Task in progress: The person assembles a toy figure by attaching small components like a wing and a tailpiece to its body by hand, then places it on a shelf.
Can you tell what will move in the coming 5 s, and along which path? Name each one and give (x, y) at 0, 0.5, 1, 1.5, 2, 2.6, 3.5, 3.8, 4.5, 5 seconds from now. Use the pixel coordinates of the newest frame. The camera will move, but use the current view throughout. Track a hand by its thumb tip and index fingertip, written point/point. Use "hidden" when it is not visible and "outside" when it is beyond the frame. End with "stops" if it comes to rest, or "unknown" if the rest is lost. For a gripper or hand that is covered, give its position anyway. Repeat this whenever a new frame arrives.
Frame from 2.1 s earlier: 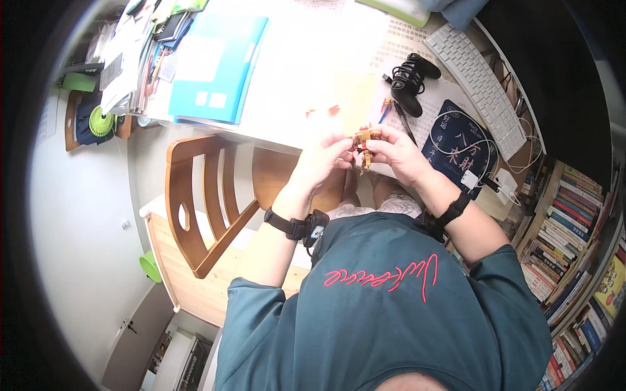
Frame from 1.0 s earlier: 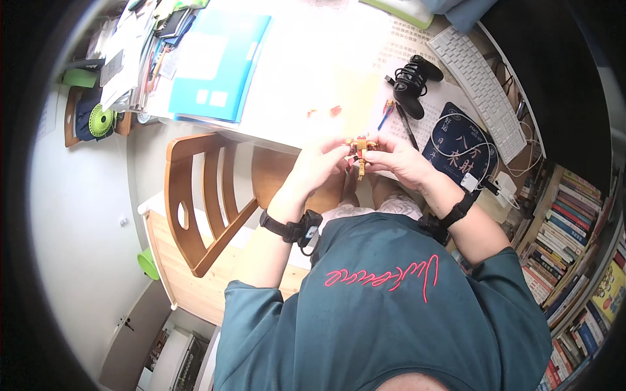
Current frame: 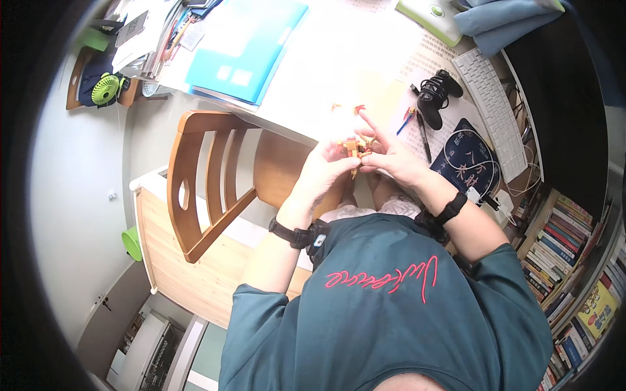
red and gold toy figure: (356, 150) (334, 157) (337, 155) (356, 149) (366, 152) stops
small red toy part with gold tip: (359, 109) (359, 109) (368, 109) (384, 128) (388, 136) (385, 139) (381, 138) (377, 143) hidden hidden
left hand: (360, 156)/(356, 135) (340, 169)/(323, 147) (345, 162)/(336, 145) (362, 154)/(357, 133) (368, 160)/(368, 135) stops
right hand: (365, 157)/(361, 113) (368, 110)/(364, 94) (368, 113)/(368, 107) (381, 131)/(380, 119) (385, 140)/(381, 129) (383, 145)/(387, 135) (391, 137)/(384, 130) (386, 146)/(377, 134) (384, 142)/(379, 140) (381, 144)/(378, 140)

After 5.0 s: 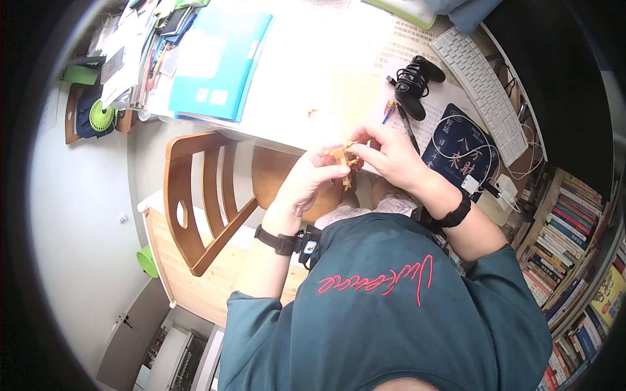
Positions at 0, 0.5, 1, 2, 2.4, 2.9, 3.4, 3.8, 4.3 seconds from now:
red and gold toy figure: (343, 159) (351, 157) (351, 157) (351, 160) (348, 164) (345, 163) (346, 166) (347, 166) (350, 171)
left hand: (348, 166)/(349, 142) (361, 170)/(349, 142) (361, 167)/(352, 142) (349, 162)/(352, 141) (345, 167)/(350, 143) (345, 167)/(347, 143) (348, 167)/(350, 147) (343, 166)/(346, 144) (341, 166)/(347, 145)
right hand: (356, 145)/(354, 141) (370, 144)/(364, 141) (372, 145)/(362, 139) (366, 145)/(358, 139) (367, 144)/(361, 137) (361, 151)/(357, 143) stops

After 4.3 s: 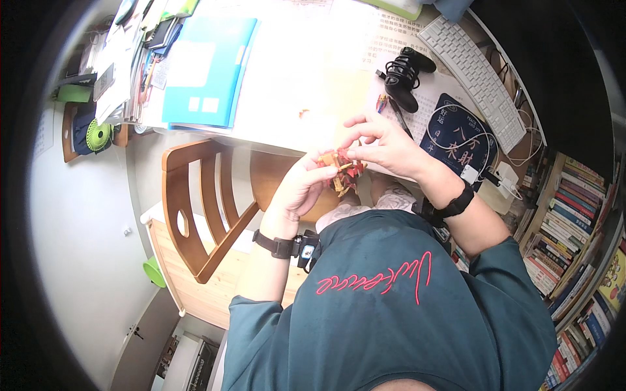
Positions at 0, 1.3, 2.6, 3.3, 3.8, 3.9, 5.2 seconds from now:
red and gold toy figure: (343, 169) (342, 171) (345, 158) (354, 157) (348, 156) (342, 158) (355, 159)
small red toy part with gold tip: (344, 152) (350, 153) hidden hidden (364, 147) (359, 149) hidden
left hand: (333, 165)/(340, 143) (329, 166)/(344, 142) (352, 166)/(343, 142) (360, 167)/(339, 138) (345, 174)/(342, 140) (339, 174)/(338, 140) (338, 168)/(345, 141)
right hand: (351, 151)/(346, 143) (358, 152)/(351, 143) (371, 160)/(366, 149) (378, 148)/(371, 139) (372, 147)/(366, 140) (368, 147)/(362, 141) (375, 142)/(371, 138)

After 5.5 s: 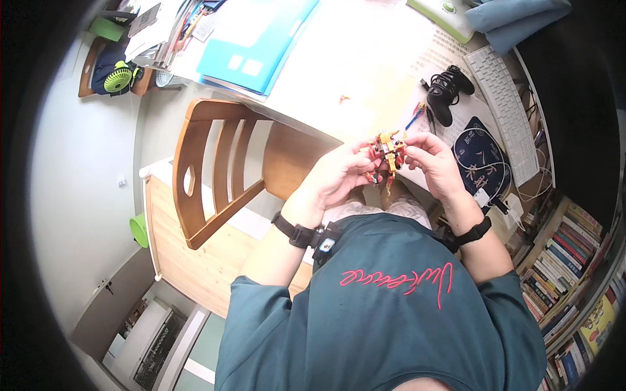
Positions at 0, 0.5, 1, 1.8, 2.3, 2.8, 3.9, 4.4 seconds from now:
left hand: (370, 155)/(382, 137) (378, 155)/(387, 136) (380, 167)/(387, 134) (380, 148)/(385, 133) (385, 154)/(389, 139) stops
right hand: (410, 145)/(406, 140) (413, 147)/(409, 141) (415, 146)/(410, 137) (408, 150)/(403, 142) (409, 150)/(403, 141) (415, 151)/(410, 141) (408, 158)/(405, 147) (409, 157)/(405, 146)

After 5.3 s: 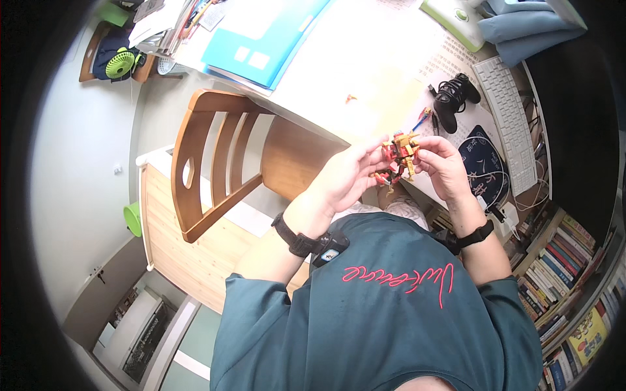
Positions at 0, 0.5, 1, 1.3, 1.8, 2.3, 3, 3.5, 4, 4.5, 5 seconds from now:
left hand: (372, 135)/(395, 137) (371, 137)/(395, 137) (370, 138)/(394, 137) (378, 144)/(394, 138) (389, 155)/(393, 139) (385, 160)/(388, 143) (395, 163)/(396, 146) (392, 166)/(397, 150) (392, 164)/(396, 148) stops
right hand: (423, 149)/(418, 141) (423, 150)/(419, 141) (423, 151)/(418, 143) (424, 151)/(420, 143) (414, 157)/(410, 147) (413, 158)/(409, 148) (421, 157)/(416, 149) (417, 161)/(413, 152) (416, 161)/(412, 151) (419, 161)/(416, 151) (424, 159)/(420, 150)

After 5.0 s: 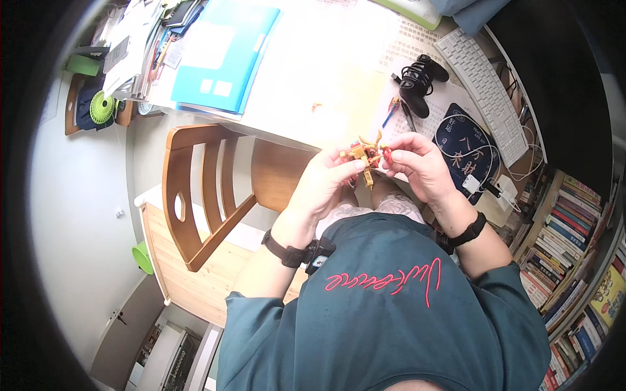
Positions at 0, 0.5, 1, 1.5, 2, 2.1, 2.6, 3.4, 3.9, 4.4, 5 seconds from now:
red and gold toy figure: (363, 157) (361, 154) (361, 155) (362, 157) (364, 155) (364, 156) (363, 158) (362, 160) (361, 160) (365, 164) (370, 171)
left hand: (362, 159)/(364, 143) (361, 157)/(361, 142) (359, 159)/(361, 142) (365, 160)/(364, 143) (368, 160)/(367, 143) (368, 160)/(367, 143) (366, 161)/(363, 145) (367, 163)/(369, 151) (366, 163)/(367, 152) (373, 171)/(368, 154) (375, 181)/(368, 165)
right hand: (396, 151)/(389, 143) (400, 149)/(394, 141) (395, 152)/(390, 141) (389, 151)/(383, 143) (391, 147)/(384, 141) (390, 147)/(384, 141) (388, 152)/(381, 144) (385, 154)/(380, 148) (385, 157)/(380, 150) (391, 161)/(385, 151) (397, 165)/(391, 152)

